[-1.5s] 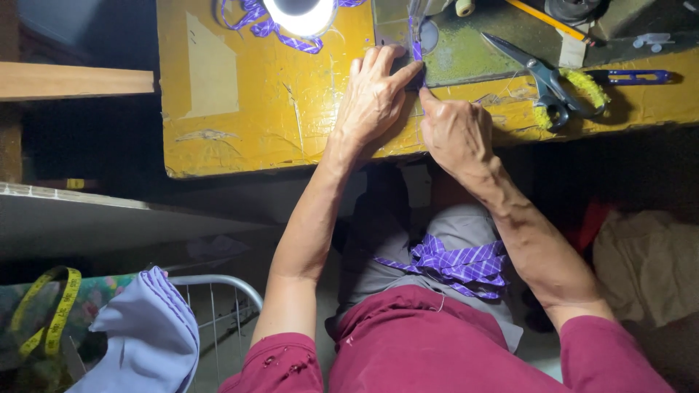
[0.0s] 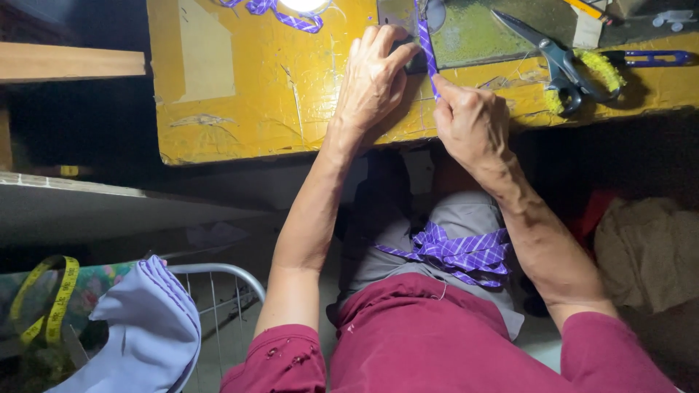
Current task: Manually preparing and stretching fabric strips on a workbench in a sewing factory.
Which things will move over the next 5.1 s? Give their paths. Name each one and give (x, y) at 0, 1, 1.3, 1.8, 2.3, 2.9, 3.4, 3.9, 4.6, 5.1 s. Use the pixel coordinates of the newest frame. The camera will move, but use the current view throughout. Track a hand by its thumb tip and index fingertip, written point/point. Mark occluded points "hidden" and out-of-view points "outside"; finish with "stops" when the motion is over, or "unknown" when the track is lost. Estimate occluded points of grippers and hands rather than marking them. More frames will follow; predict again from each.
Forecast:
purple checked fabric strip: (430, 63) (425, 39) (424, 32) (431, 59) (432, 64) (427, 65) (426, 43) (424, 29) (434, 64) (429, 45)
left hand: (394, 65)/(416, 49) (389, 56)/(413, 31) (386, 50)/(403, 24) (391, 57)/(410, 42) (406, 65)/(425, 53) (403, 65)/(426, 45) (389, 53)/(410, 22) (388, 51)/(403, 19) (398, 68)/(424, 51) (418, 67)/(432, 47)
right hand: (444, 100)/(436, 73) (437, 82)/(430, 55) (434, 62)/(428, 39) (435, 67)/(432, 80) (448, 99)/(438, 74) (439, 103)/(429, 76) (435, 83)/(426, 53) (432, 55)/(426, 33) (444, 81)/(433, 52) (441, 86)/(434, 62)

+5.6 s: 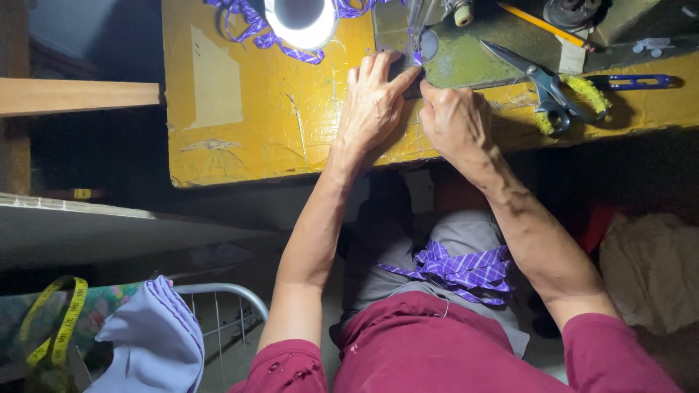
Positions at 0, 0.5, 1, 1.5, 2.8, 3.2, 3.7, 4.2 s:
purple checked fabric strip: (419, 61) (418, 57) (424, 96) (424, 89) (434, 97) (437, 104) (434, 109) (430, 107)
left hand: (394, 89)/(416, 68) (385, 82)/(397, 51) (408, 89)/(417, 79) (407, 98)/(421, 71) (380, 79)/(390, 48) (386, 80)/(401, 71) (401, 100)/(427, 86) (398, 99)/(419, 89)
right hand: (432, 104)/(422, 83) (427, 80)/(421, 61) (431, 106)/(426, 85) (432, 116)/(426, 96) (434, 80)/(434, 68) (442, 130)/(439, 129) (450, 134)/(439, 105) (449, 137)/(434, 111)

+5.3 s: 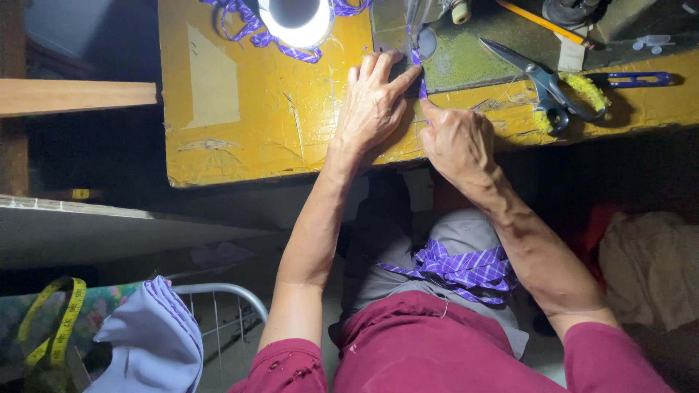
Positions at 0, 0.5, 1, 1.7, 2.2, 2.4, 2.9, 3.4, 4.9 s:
purple checked fabric strip: (423, 90) (418, 71) (428, 81) (434, 94) (431, 89) (430, 91) (421, 71) (418, 64) (433, 94)
left hand: (403, 93)/(417, 67) (392, 86)/(406, 58) (385, 81)/(396, 56) (414, 88)/(420, 67) (397, 88)/(415, 70) (400, 86)/(414, 72) (394, 87)/(419, 70) (395, 88)/(418, 69) (392, 96)/(419, 77)
right hand: (432, 128)/(423, 98) (427, 107)/(419, 78) (430, 91)/(434, 100) (435, 95)/(433, 71) (441, 98)/(432, 77) (440, 99)/(430, 77) (433, 108)/(425, 85) (428, 107)/(422, 78) (454, 122)/(436, 90)

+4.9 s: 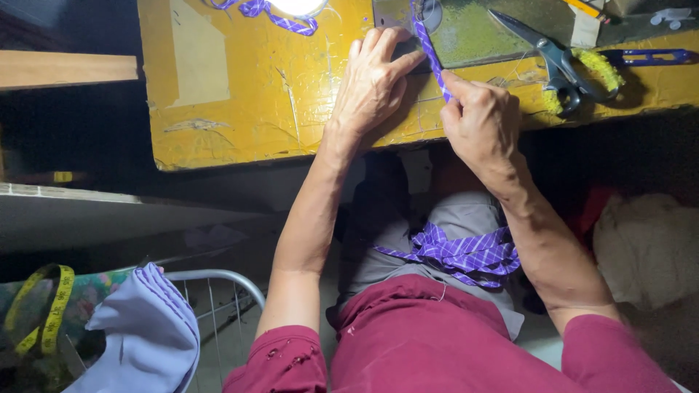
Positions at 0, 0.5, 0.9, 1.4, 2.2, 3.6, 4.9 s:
purple checked fabric strip: (438, 72) (428, 72) (425, 58) (425, 58) (458, 163) (444, 125) (433, 93)
left hand: (394, 73)/(424, 52) (399, 72)/(423, 50) (396, 64)/(420, 39) (387, 57)/(400, 22) (444, 163)/(450, 140) (422, 176)/(427, 164) (418, 75)/(430, 48)
right hand: (459, 102)/(442, 67) (435, 113)/(429, 82) (432, 98)/(427, 66) (435, 71)/(434, 79) (453, 224)/(450, 200) (461, 147)/(443, 113) (436, 132)/(433, 117)

